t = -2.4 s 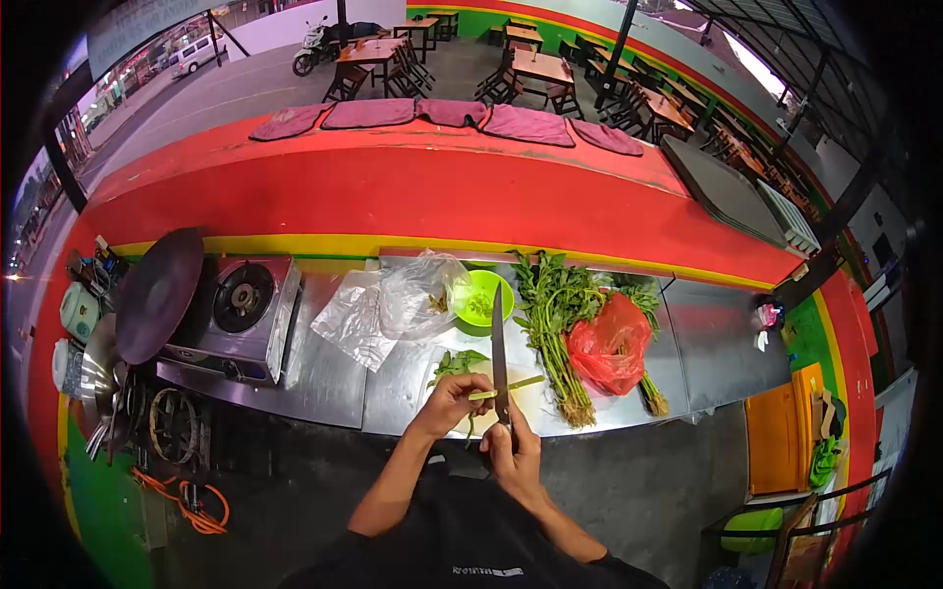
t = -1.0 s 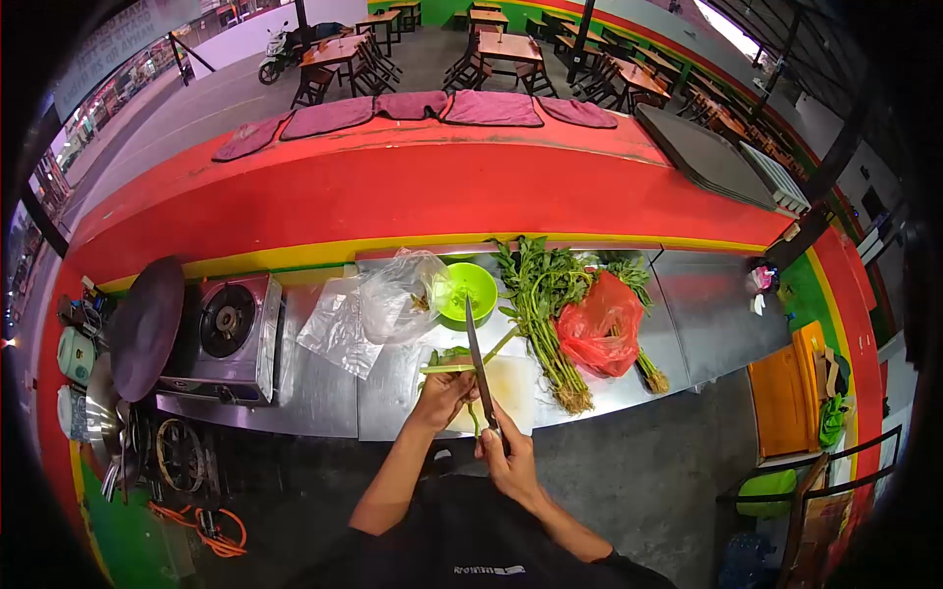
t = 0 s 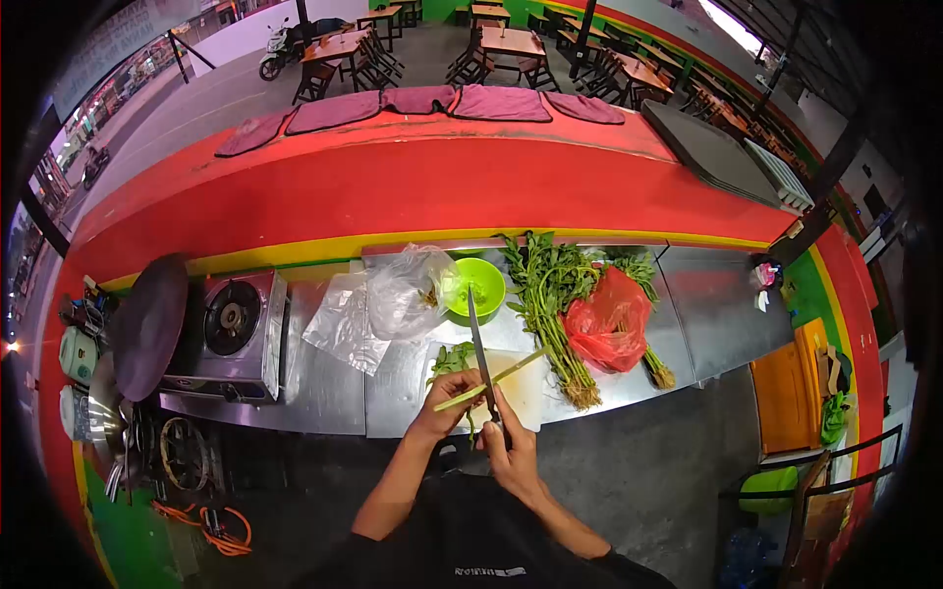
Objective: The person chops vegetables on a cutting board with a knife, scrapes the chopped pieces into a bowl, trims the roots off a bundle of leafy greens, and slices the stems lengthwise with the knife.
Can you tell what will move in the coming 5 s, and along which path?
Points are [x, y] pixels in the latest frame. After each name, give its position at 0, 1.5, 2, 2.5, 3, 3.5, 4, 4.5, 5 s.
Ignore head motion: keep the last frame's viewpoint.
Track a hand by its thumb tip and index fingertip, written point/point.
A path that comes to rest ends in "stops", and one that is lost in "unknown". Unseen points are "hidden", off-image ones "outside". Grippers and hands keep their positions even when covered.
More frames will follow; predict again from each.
green vegetable stem: [483, 387] [469, 368] [482, 369] [482, 370] [474, 373] [476, 375] stops
left hand: [480, 390]/[481, 396] [467, 377]/[476, 375] [480, 375]/[479, 379] [480, 374]/[483, 377] [476, 380]/[474, 384] [472, 388]/[478, 386] [481, 391]/[476, 393] [482, 388]/[482, 389] [486, 384]/[482, 384]

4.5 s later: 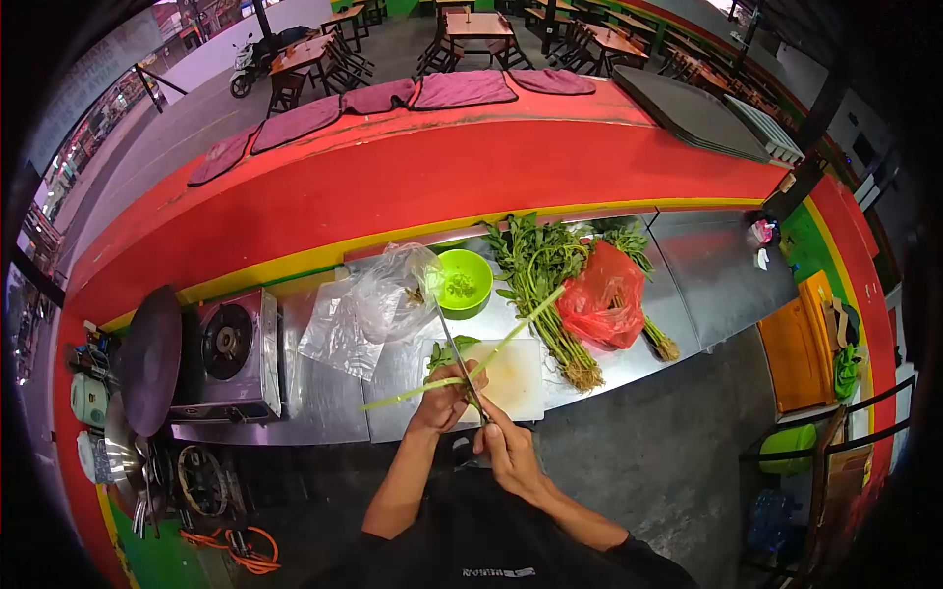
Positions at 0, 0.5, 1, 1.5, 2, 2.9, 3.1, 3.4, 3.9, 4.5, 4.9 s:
green vegetable stem: [466, 378] [464, 376] [451, 361] [454, 368] [454, 382] [466, 370] [464, 369] [463, 378] [463, 379] [462, 384] [456, 378]
left hand: [464, 389]/[466, 389] [469, 384]/[466, 384] [450, 369]/[455, 367] [454, 375]/[458, 377] [463, 388]/[460, 394] [465, 380]/[474, 379] [463, 381]/[469, 381] [464, 392]/[465, 385] [455, 389]/[459, 372] [463, 396]/[464, 382] [451, 390]/[455, 373]

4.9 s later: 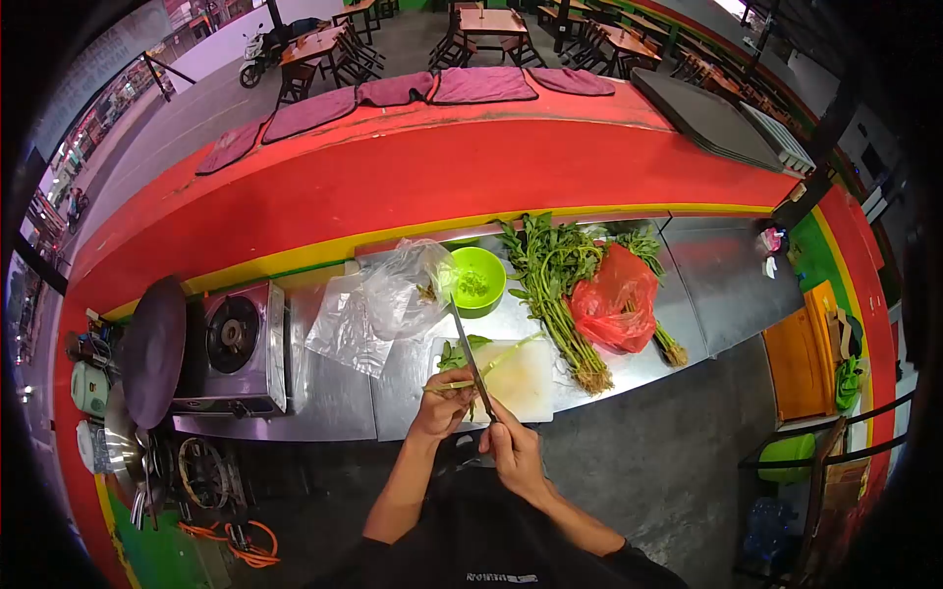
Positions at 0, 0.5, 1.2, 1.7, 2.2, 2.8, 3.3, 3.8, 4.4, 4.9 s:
left hand: [468, 393]/[472, 376] [461, 383]/[461, 365] [463, 391]/[471, 375] [480, 397]/[483, 386] [479, 391]/[482, 385] [473, 382]/[475, 380] [484, 371]/[479, 369] [476, 373]/[473, 373] [479, 377]/[483, 382] [470, 376]/[484, 383]

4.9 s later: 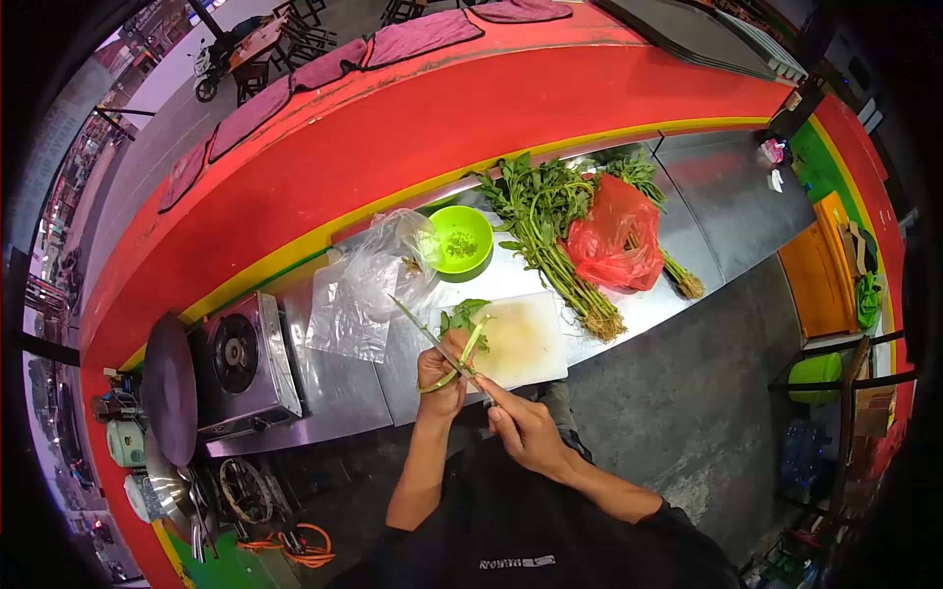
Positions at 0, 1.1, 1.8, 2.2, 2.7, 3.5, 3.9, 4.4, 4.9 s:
long kitchen knife: [449, 358] [463, 360] [461, 361] [463, 356] [464, 355] [468, 353] [472, 353] [470, 349] [466, 358]
green vegetable stem: [458, 367] [461, 366] [460, 362] [462, 362] [465, 367] [472, 376] [478, 370] [473, 364] [469, 370]
left hand: [449, 368]/[470, 368] [466, 370]/[471, 366] [457, 375]/[469, 370] [457, 370]/[476, 367] [460, 376]/[475, 374] [484, 376]/[484, 371] [485, 373]/[488, 374] [479, 365]/[482, 365] [469, 381]/[479, 375]
right hand: [490, 412]/[482, 375] [499, 412]/[488, 376] [495, 412]/[484, 376] [499, 411]/[490, 376] [499, 412]/[488, 375] [505, 414]/[494, 379] [509, 415]/[500, 379] [510, 412]/[499, 378] [501, 414]/[490, 378]

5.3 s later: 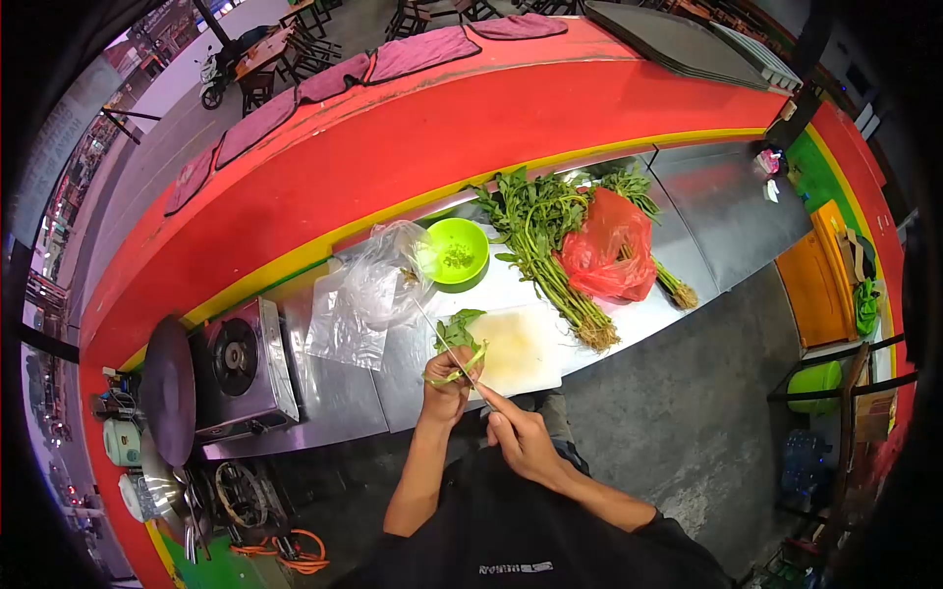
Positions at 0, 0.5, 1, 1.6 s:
left hand: [456, 377]/[468, 377] [443, 378]/[460, 377] [461, 384]/[463, 379] [479, 363]/[473, 372]

